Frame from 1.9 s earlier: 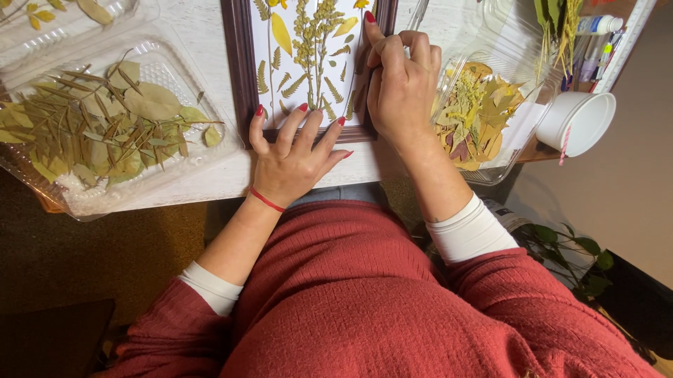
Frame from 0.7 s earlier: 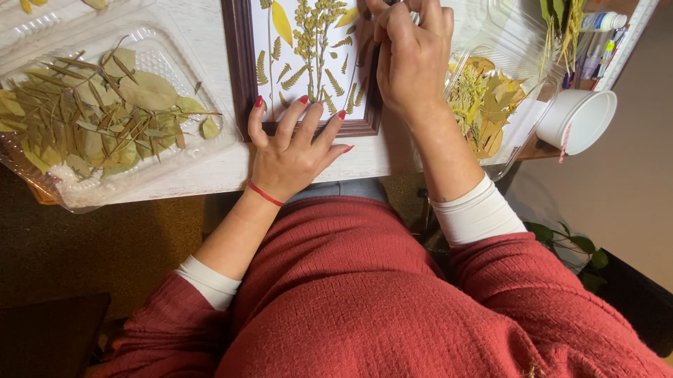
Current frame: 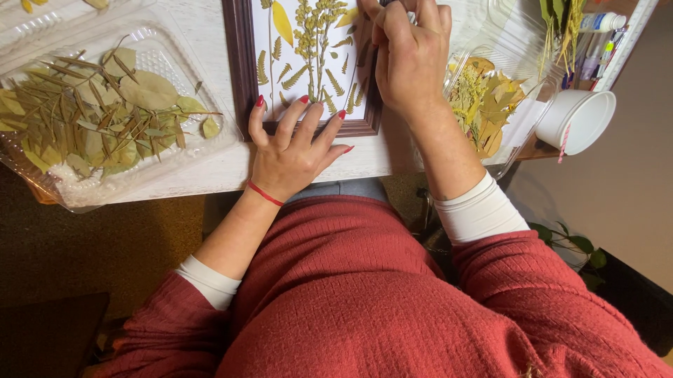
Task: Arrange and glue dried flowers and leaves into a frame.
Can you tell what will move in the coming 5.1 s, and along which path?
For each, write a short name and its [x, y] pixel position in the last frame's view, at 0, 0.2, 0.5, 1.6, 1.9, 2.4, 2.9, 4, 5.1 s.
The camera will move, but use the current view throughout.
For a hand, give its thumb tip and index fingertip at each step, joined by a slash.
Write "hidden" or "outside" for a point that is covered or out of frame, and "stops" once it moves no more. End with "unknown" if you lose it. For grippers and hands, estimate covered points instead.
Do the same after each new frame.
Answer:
pink patterned paintbrush: [564, 142] [564, 142] [564, 142] [564, 142] [579, 135] [628, 175] outside outside outside
small white glue bottle: [603, 21] [603, 21] [603, 21] [603, 21] [603, 21] [603, 21] [589, 36] [646, 109] [667, 111]
left hand: [344, 146]/[333, 119] [345, 146]/[333, 120] [345, 146]/[334, 120] [347, 120]/[356, 114] [496, 131]/[522, 117] [655, 104]/outside [645, 76]/outside outside outside
right hand: [388, 34]/[381, 37] [393, 33]/[387, 39] [394, 38]/[387, 44] [611, 178]/[632, 171] [578, 164]/[590, 158] [657, 194]/[668, 197] outside outside outside

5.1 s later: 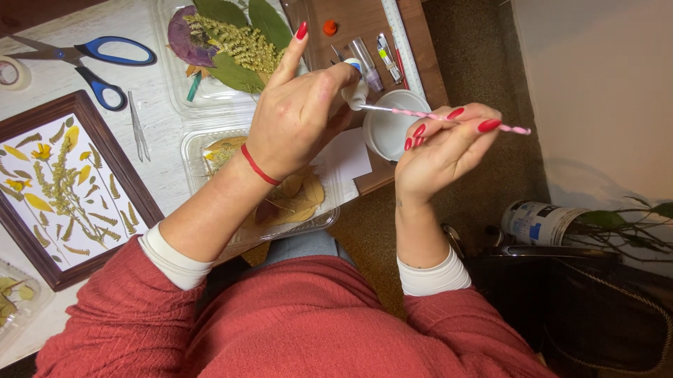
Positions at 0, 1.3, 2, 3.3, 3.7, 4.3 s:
pink patterned paintbrush: [444, 119] [435, 109] [481, 123] [234, 217] [252, 195] [220, 202]
small white glue bottle: [353, 84] [347, 79] [352, 78] [246, 100] [246, 100] hidden
metal tweezers: [138, 126] [138, 126] [138, 126] [138, 126] [172, 147] [44, 174]
left hand: [346, 98]/[349, 71] [347, 91]/[342, 40] [344, 96]/[341, 45] [114, 155]/[91, 153] [166, 119]/[159, 113] [43, 192]/[51, 196]
right hand: [487, 125]/[458, 118] [471, 120]/[453, 117] [510, 130]/[489, 130] [263, 217]/[242, 220] [278, 195]/[259, 203] [250, 196]/[227, 206]

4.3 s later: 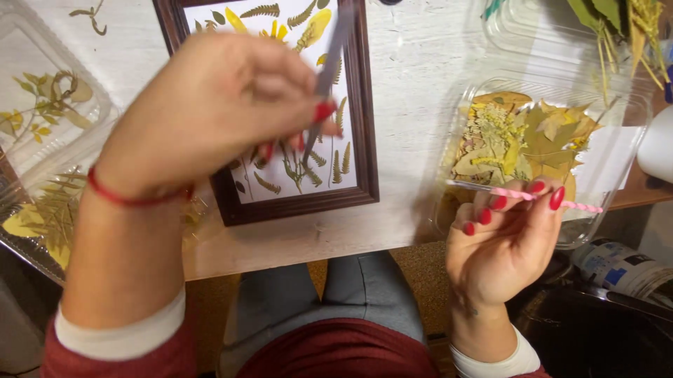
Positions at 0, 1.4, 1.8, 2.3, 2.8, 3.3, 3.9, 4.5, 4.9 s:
pink patterned paintbrush: [524, 195] [451, 183] [443, 181] [443, 180] [400, 172] [405, 172] stops
metal tweezers: [328, 79] [281, 84] [282, 83] [280, 85] stops
small yellow dried flower on a long thin stem: [326, 138] [326, 138] [326, 138] [306, 102] stops
left hand: [320, 108]/[321, 116] [286, 84]/[284, 86] [286, 84]/[285, 85] [282, 85]/[284, 85] [278, 85]/[279, 89] [282, 84]/[278, 85] [286, 79]/[283, 82] [282, 80]/[284, 83] [280, 80]/[279, 86]
right hand: [563, 199]/[528, 204] [453, 181]/[455, 182] [444, 179]/[446, 180] [445, 177]/[448, 179] [385, 167]/[400, 161] [391, 173]/[410, 164] [388, 168]/[404, 160] [390, 170]/[405, 163] [391, 164]/[405, 163]

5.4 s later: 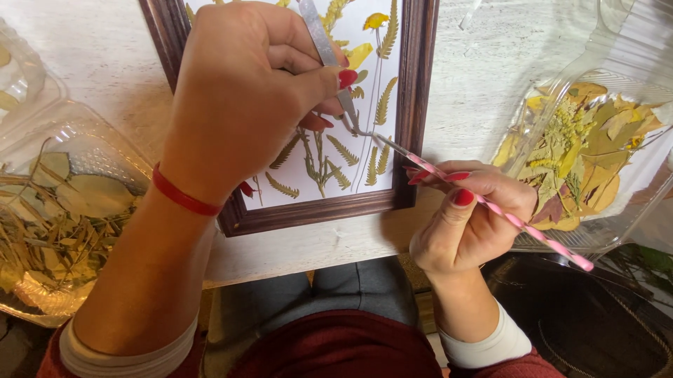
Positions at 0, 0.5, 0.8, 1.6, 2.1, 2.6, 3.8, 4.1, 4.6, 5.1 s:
pink patterned paintbrush: [481, 200] [473, 204] [474, 204] [495, 230] [486, 230] [478, 214] [494, 217] [490, 216] [489, 213] [481, 219]
metal tweezers: [331, 65] [329, 64] [332, 65] [329, 72] [323, 78] [324, 118] [312, 107] [318, 98] [324, 98] [319, 104]
left hand: [336, 68]/[328, 78] [335, 67]/[332, 72] [338, 67]/[328, 79] [332, 69]/[324, 87] [328, 72]/[313, 86] [340, 120]/[339, 117] [332, 114]/[326, 109] [326, 99]/[327, 90] [336, 99]/[332, 102] [324, 106]/[329, 107]
right hand: [463, 194]/[474, 180] [450, 192]/[464, 182] [451, 189]/[466, 182] [475, 223]/[494, 209] [487, 235]/[504, 219] [478, 218]/[497, 205] [505, 220]/[501, 212] [500, 222]/[500, 210] [499, 219]/[490, 209] [486, 220]/[482, 206]

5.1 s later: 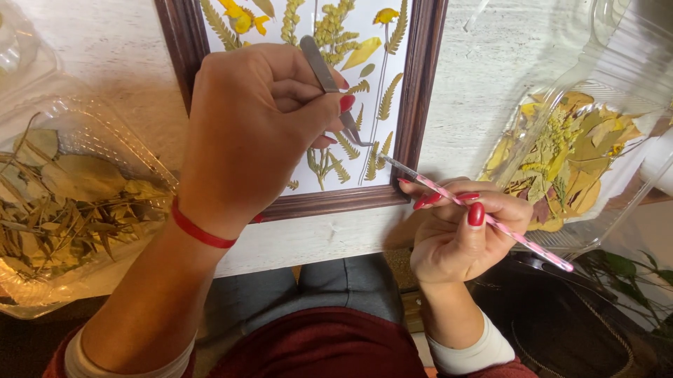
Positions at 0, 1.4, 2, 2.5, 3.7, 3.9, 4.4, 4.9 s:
pink patterned paintbrush: [474, 212] [463, 206] [464, 211] [511, 229] [459, 131] [475, 138] [489, 137] [459, 143]
metal tweezers: [331, 92] [327, 95] [312, 89] [288, 154] [360, 252] [364, 251] stops
left hand: [337, 94]/[340, 96] [336, 95]/[332, 102] [321, 88]/[321, 82] [293, 169]/[299, 151] [358, 244]/[342, 255] [361, 243]/[342, 257] stops
right hand: [480, 212]/[475, 201] [462, 203]/[466, 194] [462, 211]/[460, 201] [515, 227]/[524, 215] [411, 188]/[428, 184] [419, 191]/[444, 189] [434, 170]/[472, 183] [427, 176]/[445, 184]

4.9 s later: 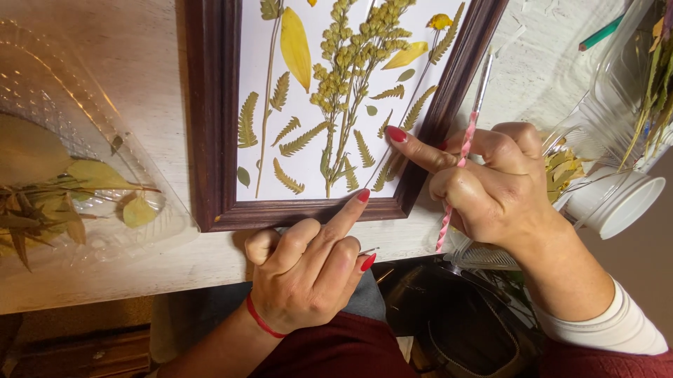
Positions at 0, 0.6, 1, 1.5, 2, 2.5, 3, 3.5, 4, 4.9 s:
pink patterned paintbrush: [466, 150] [503, 160] [587, 181] [534, 214] [525, 209] [518, 204] [514, 204] [516, 201] [517, 205] [518, 218]
right hand: [428, 178]/[449, 188] [434, 189]/[459, 191] [521, 188]/[543, 149] [436, 148]/[452, 183] [428, 150]/[448, 179] [417, 146]/[444, 178] [417, 147]/[441, 181] [416, 149]/[451, 179] [417, 151]/[446, 185] [417, 155]/[441, 189]

